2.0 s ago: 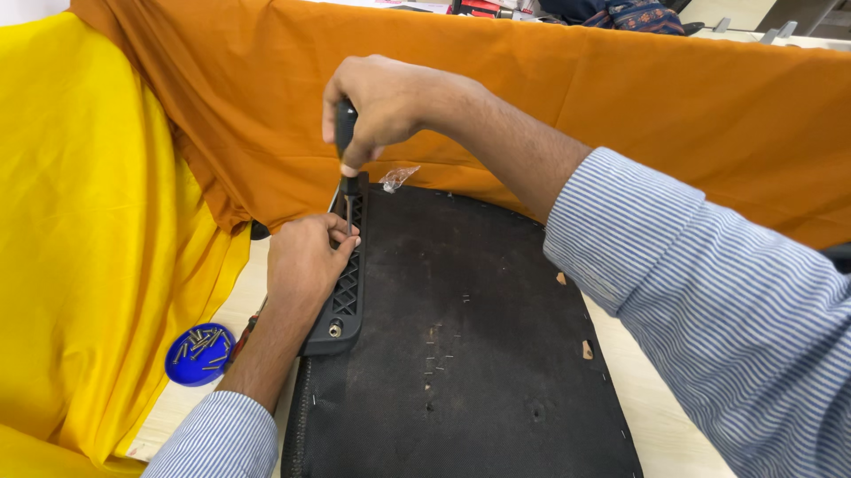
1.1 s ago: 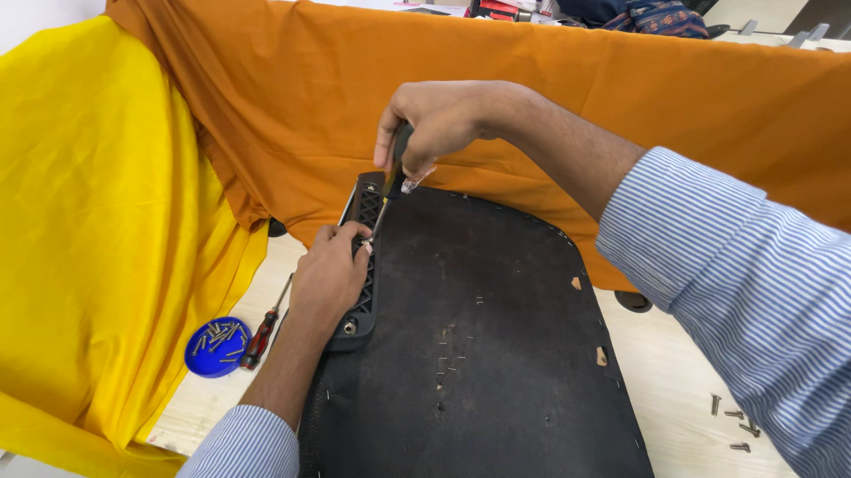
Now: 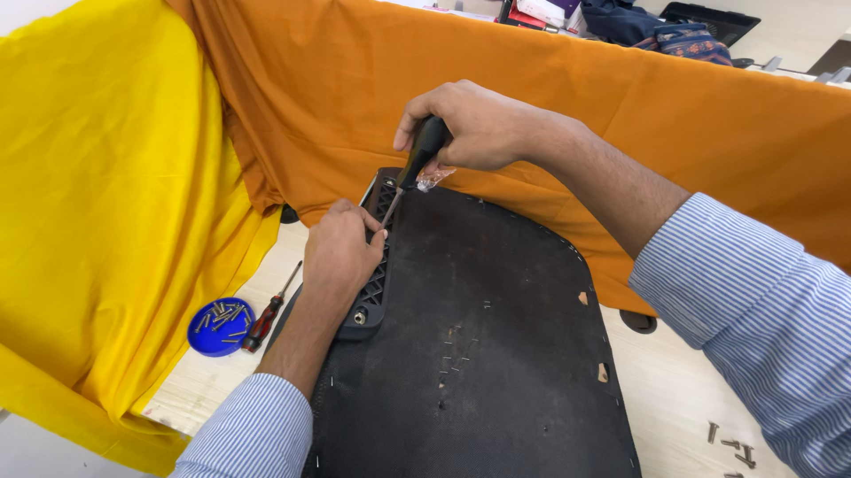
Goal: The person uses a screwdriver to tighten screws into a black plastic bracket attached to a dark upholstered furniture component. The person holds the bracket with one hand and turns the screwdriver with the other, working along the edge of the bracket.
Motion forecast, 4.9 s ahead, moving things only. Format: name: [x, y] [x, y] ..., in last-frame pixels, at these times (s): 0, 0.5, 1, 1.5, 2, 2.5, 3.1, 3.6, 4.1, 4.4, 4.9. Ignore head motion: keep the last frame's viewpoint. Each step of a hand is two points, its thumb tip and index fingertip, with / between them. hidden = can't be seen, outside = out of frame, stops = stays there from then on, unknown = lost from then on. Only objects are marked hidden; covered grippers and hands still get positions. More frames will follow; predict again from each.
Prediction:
black-handled screwdriver: [410, 174] [413, 169] [412, 171] [401, 170] [400, 173] [397, 170] [389, 160] [414, 141] [413, 151] [421, 145] [402, 153]
left hand: [382, 233]/[371, 233] [389, 231]/[380, 227] [389, 232]/[379, 229] [388, 232]/[375, 226] [388, 235]/[377, 229] [388, 232]/[375, 229] [390, 115]/[414, 76] [450, 120]/[437, 112] [419, 111]/[438, 105] [436, 113]/[445, 109] [412, 103]/[425, 94]
right hand: [428, 178]/[407, 146] [432, 164]/[411, 149] [432, 172]/[415, 155] [408, 158]/[402, 151] [389, 156]/[399, 149] [412, 168]/[397, 160] [384, 147]/[390, 117] [374, 230]/[387, 203] [378, 234]/[388, 227] [376, 234]/[391, 220] [379, 229]/[381, 224]

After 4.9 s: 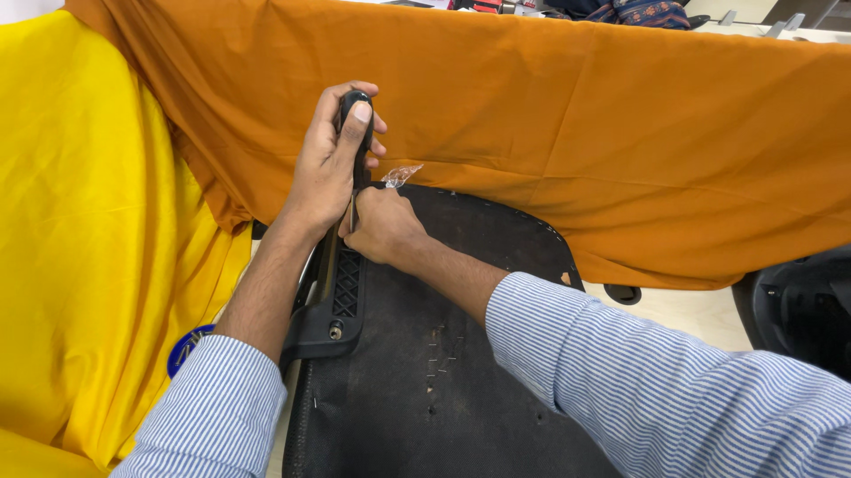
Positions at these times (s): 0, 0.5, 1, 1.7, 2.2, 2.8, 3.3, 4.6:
black-handled screwdriver: [359, 159] [361, 161] [367, 169] [374, 157] [378, 179] [380, 184] [360, 179] [376, 180]
left hand: [361, 106]/[375, 94] [364, 97]/[387, 90] [389, 130]/[388, 102] [406, 139]/[365, 95] [368, 246]/[360, 231] [359, 242]/[345, 237] stops
right hand: [350, 237]/[352, 232] [347, 228]/[358, 239] [350, 235]/[352, 236] [360, 116]/[375, 126] [376, 151]/[396, 168] [382, 161]/[402, 170] [355, 156]/[366, 154] [362, 146]/[408, 167]

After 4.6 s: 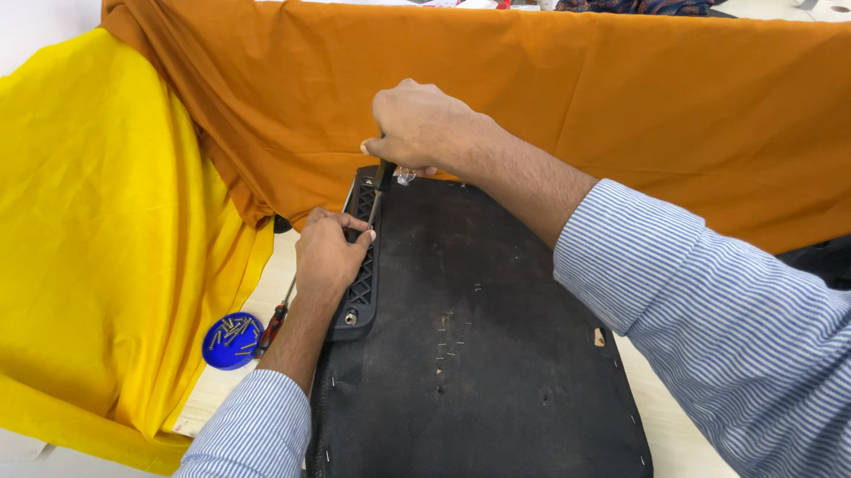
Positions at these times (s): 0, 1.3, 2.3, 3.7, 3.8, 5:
black-handled screwdriver: [383, 177] [369, 175] [369, 173] [374, 171] [374, 174] [353, 179]
right hand: [368, 146]/[413, 164] [355, 155]/[378, 155] [377, 170]/[357, 163] [362, 151]/[395, 155] [366, 161]/[378, 152] [354, 177]/[342, 161]

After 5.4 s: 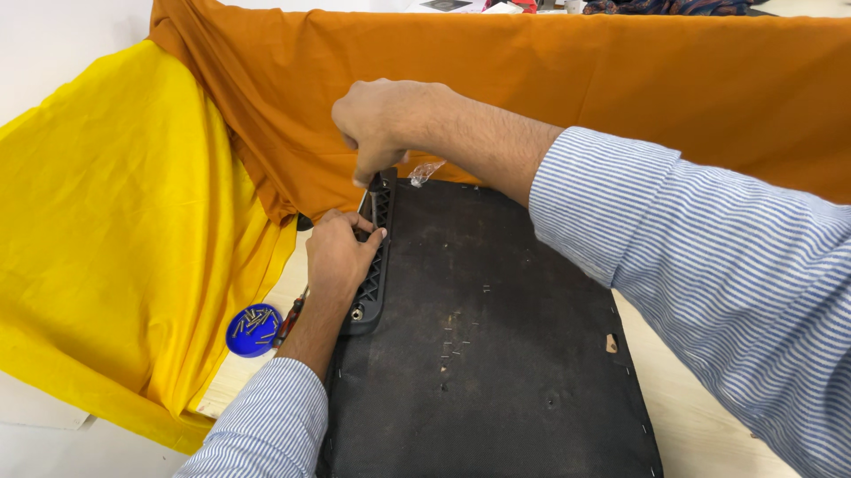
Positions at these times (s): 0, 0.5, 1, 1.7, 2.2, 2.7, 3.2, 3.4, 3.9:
black-handled screwdriver: [374, 179] [369, 177] [390, 178] [368, 184] [379, 174] [378, 170] [376, 179] [379, 176] [394, 159]
left hand: [384, 232]/[368, 232] [382, 233]/[369, 231] [385, 234]/[370, 230] [381, 232]/[372, 230] [380, 231]/[372, 230] [377, 234]/[370, 232] [378, 235]/[373, 226] [381, 238]/[374, 229] [374, 210]/[368, 169]
right hand: [370, 175]/[383, 159] [382, 172]/[356, 161] [385, 164]/[414, 165] [366, 174]/[368, 164] [356, 144]/[390, 131] [387, 170]/[373, 160] [373, 172]/[379, 154] [393, 174]/[369, 154] [404, 149]/[413, 126]

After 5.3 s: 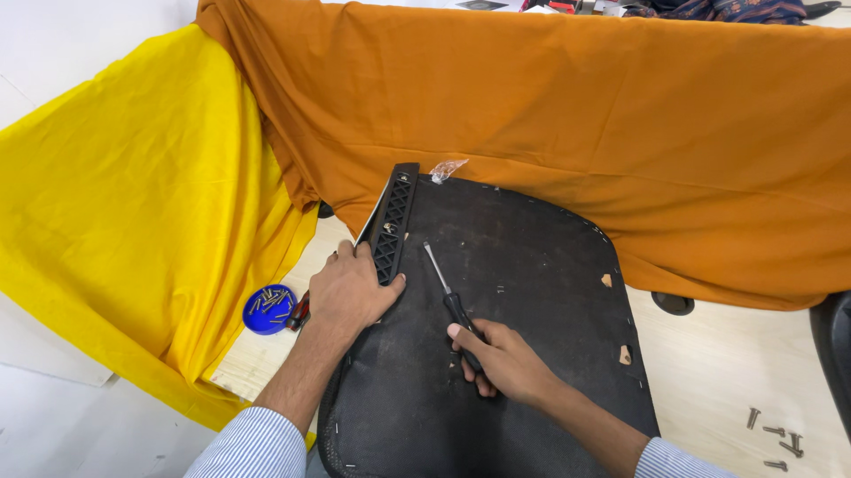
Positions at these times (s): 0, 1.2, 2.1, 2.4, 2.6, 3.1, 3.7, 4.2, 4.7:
black-handled screwdriver: [452, 304] [459, 249] [470, 279] [446, 266] [396, 240] [294, 263] [325, 245] [304, 252] [304, 252]
red and black screwdriver: [302, 305] [302, 305] [302, 305] [302, 305] [302, 305] [302, 305] [302, 305] [325, 252] [398, 158]
left hand: [401, 280]/[357, 249] [390, 227]/[387, 223] [393, 232]/[386, 228] [442, 235]/[435, 232] [412, 228]/[417, 235] [304, 295]/[306, 273] [311, 285]/[305, 280] [309, 280]/[300, 265] [379, 171]/[380, 176]
right hand: [451, 326]/[458, 356] [478, 252]/[479, 270] [466, 288]/[465, 304] [440, 278]/[437, 291] [444, 294]/[429, 293] [460, 316]/[457, 322] [456, 314]/[461, 324] [456, 314]/[461, 324] [448, 214]/[440, 212]

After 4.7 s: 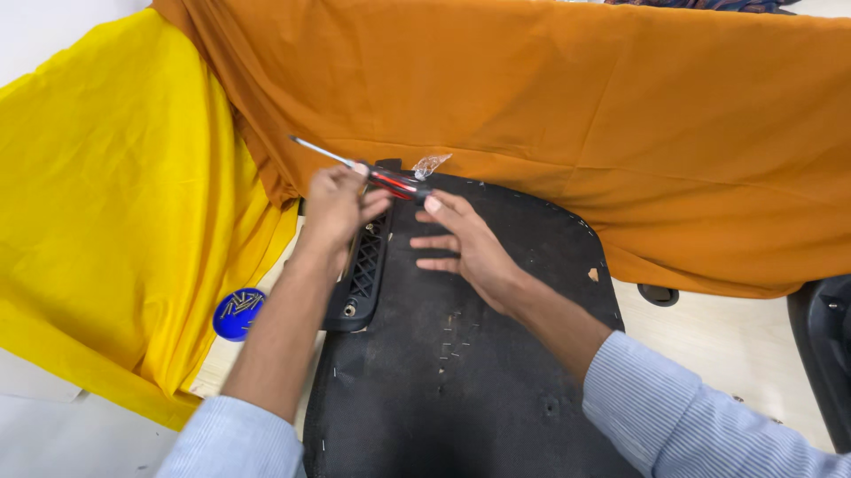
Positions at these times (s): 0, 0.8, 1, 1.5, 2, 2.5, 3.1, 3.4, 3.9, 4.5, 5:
red and black screwdriver: [372, 174] [401, 183] [389, 174] [371, 175] [358, 175] [353, 162] [336, 168] [331, 167] [370, 170] [372, 172] [369, 158]
left hand: [358, 167]/[360, 171] [376, 229]/[367, 223] [376, 226]/[367, 221] [380, 228]/[369, 224] [382, 231]/[366, 222] [384, 234]/[365, 216] [397, 261]/[355, 225] [398, 259]/[355, 228] [401, 258]/[354, 222] [378, 263]/[353, 219] [387, 203]/[389, 187]
right hand: [433, 212]/[425, 210] [414, 155]/[432, 163] [408, 145]/[428, 153] [393, 160]/[390, 143] [370, 161]/[367, 125] [388, 150]/[361, 142] [371, 174]/[347, 153] [378, 171]/[356, 151] [393, 163]/[391, 156] [383, 167]/[391, 152] [373, 171]/[350, 132]

